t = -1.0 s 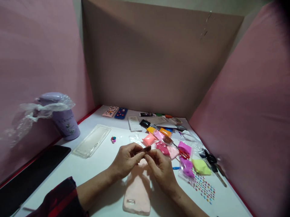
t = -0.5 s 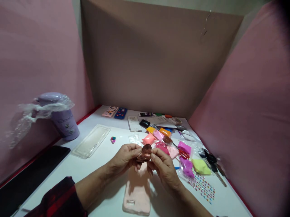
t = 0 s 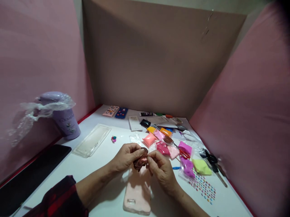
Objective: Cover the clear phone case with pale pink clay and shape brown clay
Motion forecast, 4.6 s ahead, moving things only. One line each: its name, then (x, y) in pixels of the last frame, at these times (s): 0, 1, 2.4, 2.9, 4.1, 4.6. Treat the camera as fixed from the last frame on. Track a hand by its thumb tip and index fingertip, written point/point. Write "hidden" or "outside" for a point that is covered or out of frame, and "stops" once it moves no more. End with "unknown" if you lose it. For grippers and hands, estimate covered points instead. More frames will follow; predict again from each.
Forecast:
brown clay in plastic wrapper: (142, 159) (143, 154) (143, 159) (143, 159) (148, 158) (146, 159)
left hand: (148, 150)/(143, 156) (144, 146)/(142, 153) (145, 155)/(141, 158) (146, 153)/(143, 152) (145, 158)/(148, 151) (142, 160)/(145, 160)
right hand: (148, 157)/(146, 161) (147, 154)/(146, 159) (146, 160)/(144, 162) (147, 158)/(146, 161) (153, 154)/(152, 158) (149, 156)/(149, 159)

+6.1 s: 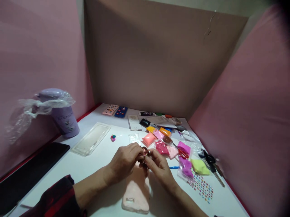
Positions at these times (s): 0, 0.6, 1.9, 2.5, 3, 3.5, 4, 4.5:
brown clay in plastic wrapper: (144, 157) (146, 152) (144, 155) (144, 150) (144, 152) (146, 151) (144, 151) (144, 153)
left hand: (142, 156)/(144, 157) (143, 153)/(145, 151) (141, 153)/(144, 154) (144, 151)/(141, 152) (143, 150)/(140, 156) (142, 150)/(145, 150) (141, 151)/(143, 151) (144, 152)/(142, 152)
right hand: (146, 156)/(144, 156) (147, 153)/(146, 154) (147, 154)/(143, 155) (146, 157)/(144, 146) (147, 155)/(144, 148) (148, 151)/(145, 147) (146, 154)/(144, 150) (145, 157)/(143, 151)

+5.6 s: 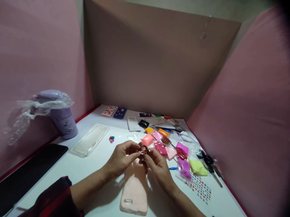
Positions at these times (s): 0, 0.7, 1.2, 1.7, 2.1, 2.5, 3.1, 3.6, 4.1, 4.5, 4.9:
brown clay in plastic wrapper: (143, 153) (142, 154) (144, 153) (144, 153) (144, 157) stops
left hand: (142, 153)/(142, 150) (141, 153)/(138, 156) (141, 153)/(141, 154) (139, 149)/(141, 150) (140, 155)/(144, 152) (141, 156)/(141, 157) (141, 153)/(138, 158) (142, 156)/(141, 158) (143, 159)/(137, 163) (139, 147)/(135, 157) (137, 147)/(134, 155)
right hand: (145, 154)/(143, 154) (145, 154)/(141, 153) (145, 153)/(143, 154) (147, 153)/(143, 154) (147, 154)/(144, 157) (147, 156)/(144, 156) (146, 157)/(142, 157) (146, 156)/(143, 159) (144, 158)/(142, 161) (146, 157)/(141, 156) (146, 154)/(143, 154)

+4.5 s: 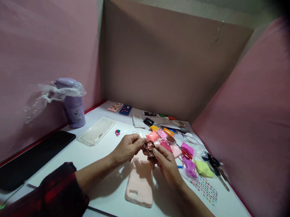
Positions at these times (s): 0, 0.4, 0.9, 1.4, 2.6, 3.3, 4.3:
left hand: (147, 138)/(143, 147) (145, 136)/(142, 145) (148, 148)/(151, 145) (147, 149)/(150, 148) (148, 140)/(143, 138) (145, 135)/(142, 137) (147, 145)/(146, 148)

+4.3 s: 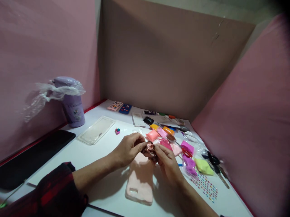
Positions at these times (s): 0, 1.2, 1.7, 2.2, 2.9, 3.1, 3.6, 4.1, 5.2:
brown clay in plastic wrapper: (150, 150) (149, 153) (147, 153) (145, 155) (146, 157) (147, 155) (149, 153) (149, 150) (147, 149)
left hand: (147, 143)/(146, 147) (145, 141)/(145, 144) (147, 149)/(148, 150) (145, 150)/(147, 152) (146, 151)/(144, 152) (150, 147)/(145, 148) (149, 142)/(148, 146) (148, 143)/(148, 146) (146, 148)/(147, 150)
right hand: (154, 146)/(149, 150) (152, 147)/(150, 153) (150, 148)/(146, 150) (149, 150)/(146, 150) (149, 151)/(146, 155) (151, 148)/(148, 154) (153, 147)/(150, 152) (154, 145)/(151, 149) (148, 151)/(149, 146)

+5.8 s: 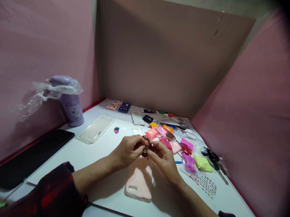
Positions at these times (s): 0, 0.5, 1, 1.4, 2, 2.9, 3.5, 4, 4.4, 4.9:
brown clay in plastic wrapper: (145, 146) (145, 146) (148, 143) (149, 141) (147, 143) (150, 144) (147, 146) (147, 148) (149, 147) (151, 145)
left hand: (144, 146)/(147, 147) (146, 141)/(146, 144) (145, 149)/(146, 150) (147, 146)/(145, 146) (142, 148)/(144, 149) (148, 148)/(146, 149) (142, 151)/(142, 152) (142, 152)/(142, 151) (144, 150)/(142, 148) (148, 144)/(144, 146)
right hand: (147, 150)/(148, 144) (147, 149)/(147, 143) (150, 147)/(152, 144) (151, 146)/(153, 142) (147, 149)/(150, 147) (150, 150)/(153, 146) (147, 152)/(151, 149) (147, 153)/(151, 149) (151, 154)/(154, 148) (153, 152)/(154, 147)

